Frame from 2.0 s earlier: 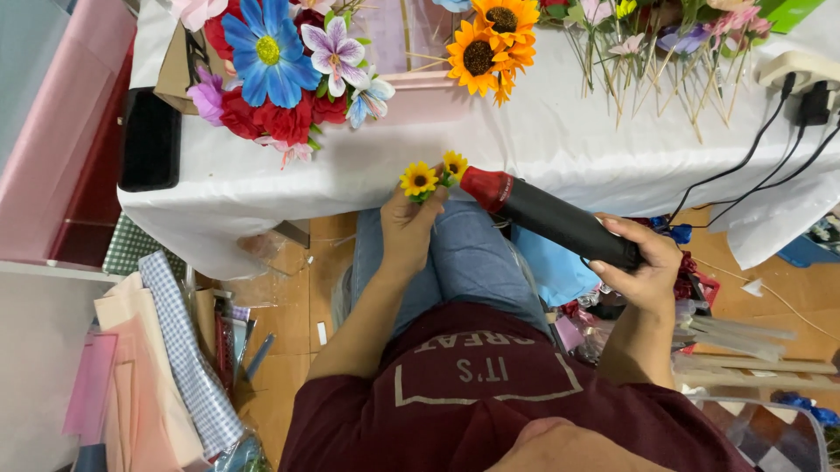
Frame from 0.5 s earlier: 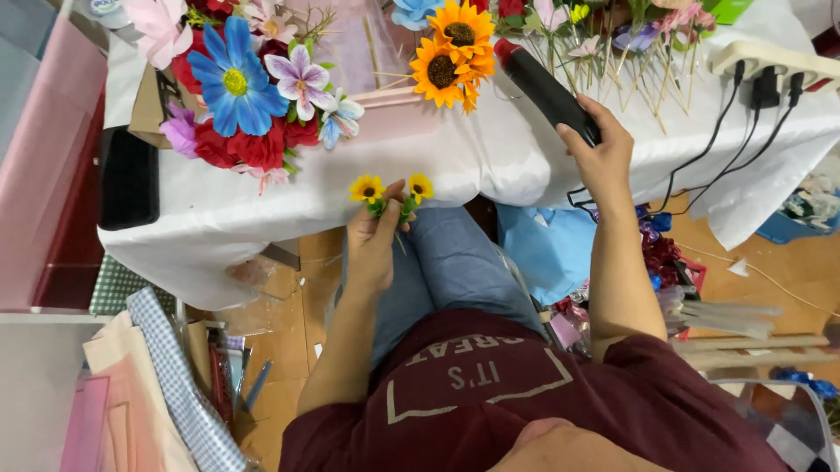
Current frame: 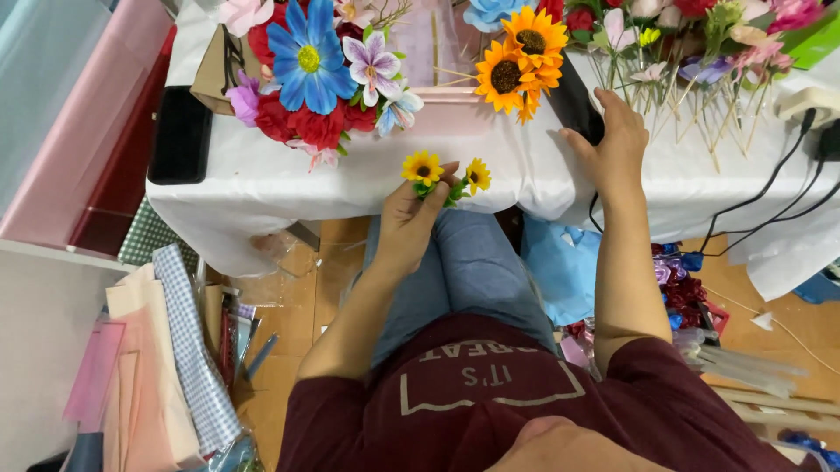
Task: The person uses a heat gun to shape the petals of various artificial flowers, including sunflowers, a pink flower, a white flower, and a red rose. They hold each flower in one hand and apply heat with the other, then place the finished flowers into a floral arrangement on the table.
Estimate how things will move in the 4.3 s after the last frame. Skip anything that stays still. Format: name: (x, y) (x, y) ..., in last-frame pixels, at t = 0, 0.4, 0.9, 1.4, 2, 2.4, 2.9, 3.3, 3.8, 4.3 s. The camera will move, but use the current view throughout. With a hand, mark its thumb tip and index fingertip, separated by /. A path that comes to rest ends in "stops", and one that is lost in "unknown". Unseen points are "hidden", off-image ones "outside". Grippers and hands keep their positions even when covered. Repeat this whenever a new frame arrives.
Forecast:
small yellow sunflower sprig: (446, 177) (502, 189) (651, 109) (536, 16) (481, 88) (475, 81) (483, 86) (467, 111) (471, 101) (476, 90)
left hand: (444, 185)/(453, 164) (493, 199)/(502, 168) (478, 200)/(469, 152) (457, 170)/(468, 146) (450, 154)/(453, 126) (463, 133)/(442, 79) (460, 109)/(458, 59) (463, 127)/(443, 62) (461, 95)/(467, 64) (475, 100)/(461, 61)
right hand: (565, 131)/(598, 91) (485, 221)/(492, 207) (577, 125)/(598, 109) (488, 26)/(497, 33) (467, 78)/(475, 63) (464, 84)/(479, 87) (514, 97)/(514, 49) (561, 117)/(575, 91) (583, 140)/(589, 124) (580, 150)/(583, 134)

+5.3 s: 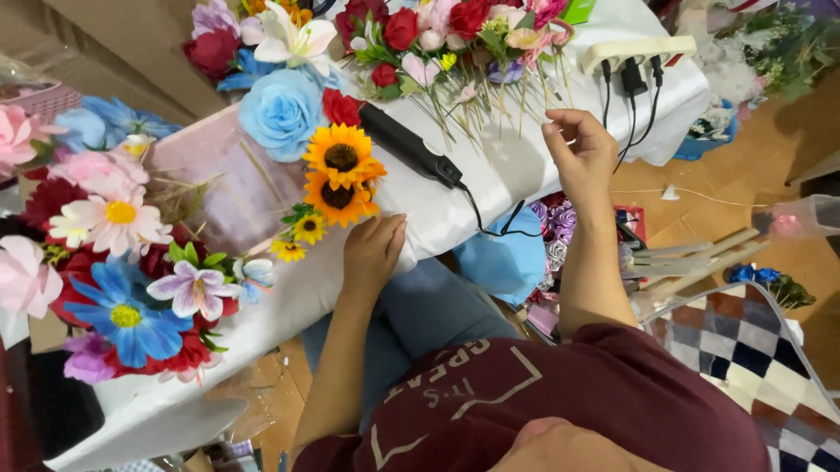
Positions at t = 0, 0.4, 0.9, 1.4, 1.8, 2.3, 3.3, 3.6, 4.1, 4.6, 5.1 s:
black and red heat gun: (404, 142) (404, 142) (404, 142) (404, 142) (404, 142) (404, 142) (396, 149) (459, 172) (477, 257) (487, 261) (516, 231)
deep pink flower with pale center: (549, 9) (549, 9) (549, 9) (549, 9) outside (560, 86) (377, 259) (361, 264) (384, 283) (383, 300) (380, 313)
left hand: (407, 225)/(407, 217) (409, 218)/(405, 214) (407, 214)/(405, 209) (409, 214)/(409, 209) (406, 212)/(406, 207) (456, 208)/(454, 189) (385, 274)/(377, 257) (375, 281)/(359, 262) (395, 296)/(387, 283) (391, 315)/(378, 297) (390, 329)/(373, 308)
right hand: (549, 126)/(552, 115) (535, 100)/(549, 87) (577, 57)/(574, 37) (555, 37)/(550, 38) (553, 23)/(552, 28) (550, 94)/(549, 89) (409, 183)/(412, 137) (481, 220)/(486, 169) (515, 292)/(499, 244) (516, 301)/(509, 249) (532, 286)/(543, 232)

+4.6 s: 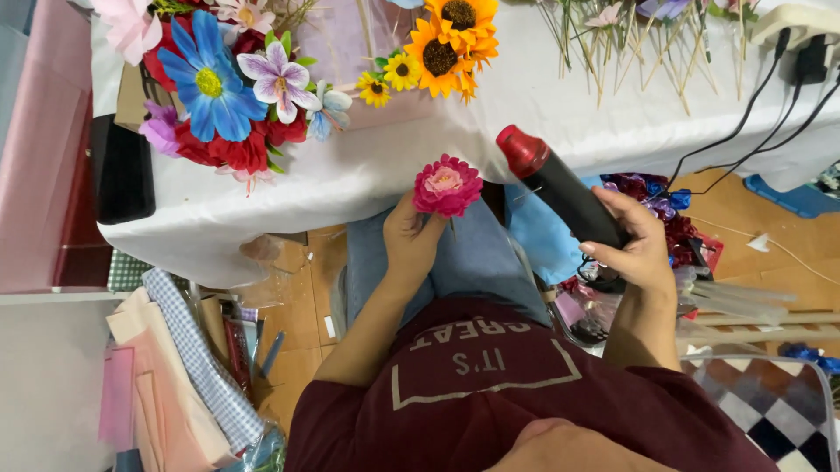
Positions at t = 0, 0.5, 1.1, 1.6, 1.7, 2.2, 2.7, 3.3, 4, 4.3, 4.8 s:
black and red heat gun: (564, 197) (618, 167) (601, 172) (598, 165) (597, 167) (557, 183) (521, 172) (527, 142) (512, 165) (543, 184) (519, 195)
deep pink flower with pale center: (448, 186) (438, 201) (437, 208) (440, 203) (441, 202) (424, 173) (431, 160) (408, 142) (405, 126) (403, 137) (402, 149)
left hand: (449, 207)/(443, 183) (441, 222)/(432, 194) (440, 228)/(437, 209) (445, 223)/(438, 198) (443, 221)/(438, 196) (428, 195)/(421, 173) (431, 180)/(427, 159) (407, 158)/(405, 145) (402, 140)/(402, 126) (393, 149)/(379, 124) (391, 155)/(390, 144)
right hand: (578, 249)/(595, 189) (609, 232)/(650, 175) (595, 242)/(634, 185) (595, 235)/(637, 177) (593, 234)/(633, 178) (566, 239)/(584, 179) (545, 222)/(555, 166) (539, 193)/(553, 132) (543, 201)/(542, 151) (574, 216)/(567, 163) (557, 223)/(543, 174)

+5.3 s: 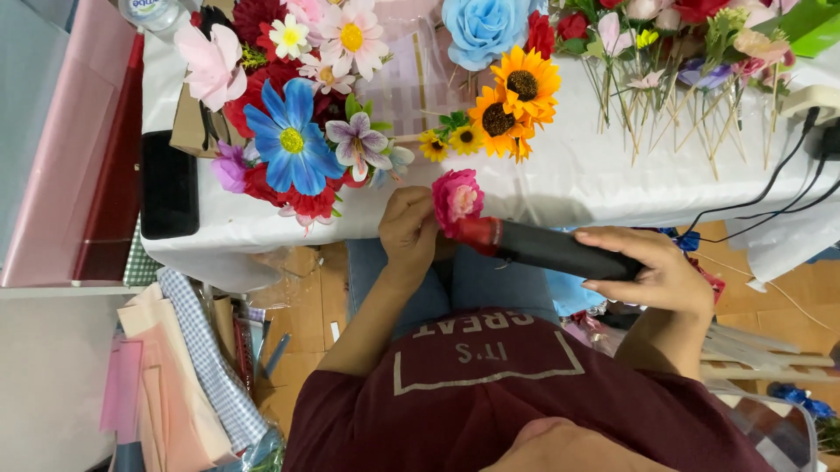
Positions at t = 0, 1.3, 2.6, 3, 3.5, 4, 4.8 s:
black and red heat gun: (545, 249) (577, 243) (558, 234) (555, 231) (555, 215) (564, 236) (548, 262)
deep pink flower with pale center: (457, 202) (465, 208) (463, 221) (461, 221) (459, 216) (442, 202) (441, 206)
left hand: (437, 203)/(444, 201) (446, 205)/(456, 201) (442, 216)/(452, 217) (438, 216)/(448, 218) (441, 220)/(451, 226) (432, 214)/(431, 202) (426, 212)/(429, 199)
right hand: (589, 284)/(580, 238) (612, 291)/(618, 242) (601, 278)/(589, 226) (599, 274)/(585, 221) (598, 260)/(590, 210) (600, 282)/(597, 231) (575, 315)/(584, 261)

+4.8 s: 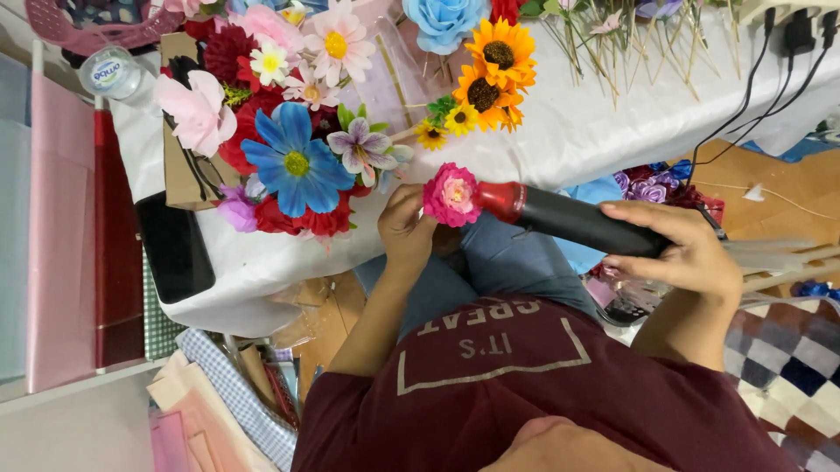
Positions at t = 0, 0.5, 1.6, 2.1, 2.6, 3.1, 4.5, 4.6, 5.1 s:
black and red heat gun: (571, 220) (577, 204) (555, 190) (548, 207) (547, 192) (555, 195) (593, 185) (583, 199) (597, 203)
deep pink flower with pale center: (451, 195) (455, 170) (464, 183) (446, 167) (455, 176) (464, 182) (471, 185) (471, 185) (480, 191)
left hand: (438, 205)/(438, 192) (464, 185)/(448, 161) (462, 193)/(460, 171) (454, 179)/(438, 157) (453, 188)/(452, 172) (455, 192)/(461, 171) (459, 199)/(451, 181) (459, 198)/(454, 185) (461, 200)/(464, 190)
right hand: (611, 263)/(608, 209) (619, 239)/(609, 192) (591, 225)/(588, 181) (587, 235)/(579, 194) (584, 225)/(578, 182) (596, 223)/(588, 181) (633, 222)/(635, 172) (626, 228)/(619, 185) (644, 234)/(634, 190)

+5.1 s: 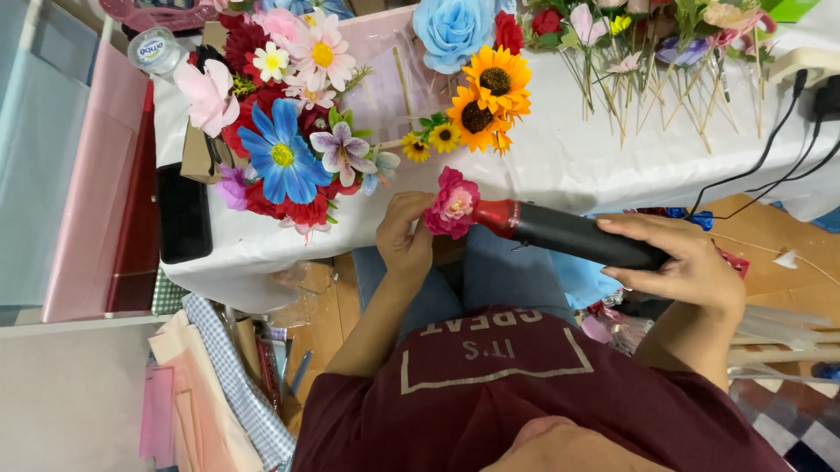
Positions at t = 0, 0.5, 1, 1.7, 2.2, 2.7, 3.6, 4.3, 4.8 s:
black and red heat gun: (567, 233) (576, 233) (557, 232) (568, 228) (533, 217) (543, 219) (544, 226) (536, 234) (546, 226)
deep pink flower with pale center: (451, 203) (455, 207) (454, 207) (425, 189) (433, 190) (419, 181) (453, 195) (431, 190) (437, 200)
left hand: (433, 210)/(436, 200) (433, 210)/(438, 203) (439, 211)/(442, 202) (428, 202)/(420, 186) (430, 201)/(426, 183) (426, 199)/(402, 176) (438, 201)/(443, 187) (437, 210)/(399, 185) (424, 212)/(394, 186)
right hand: (609, 272)/(601, 226) (613, 273)/(615, 224) (601, 271)/(593, 223) (607, 264)/(600, 216) (564, 255)/(563, 213) (574, 255)/(573, 213) (575, 259)/(574, 219) (572, 267)/(567, 223) (578, 263)/(577, 219)

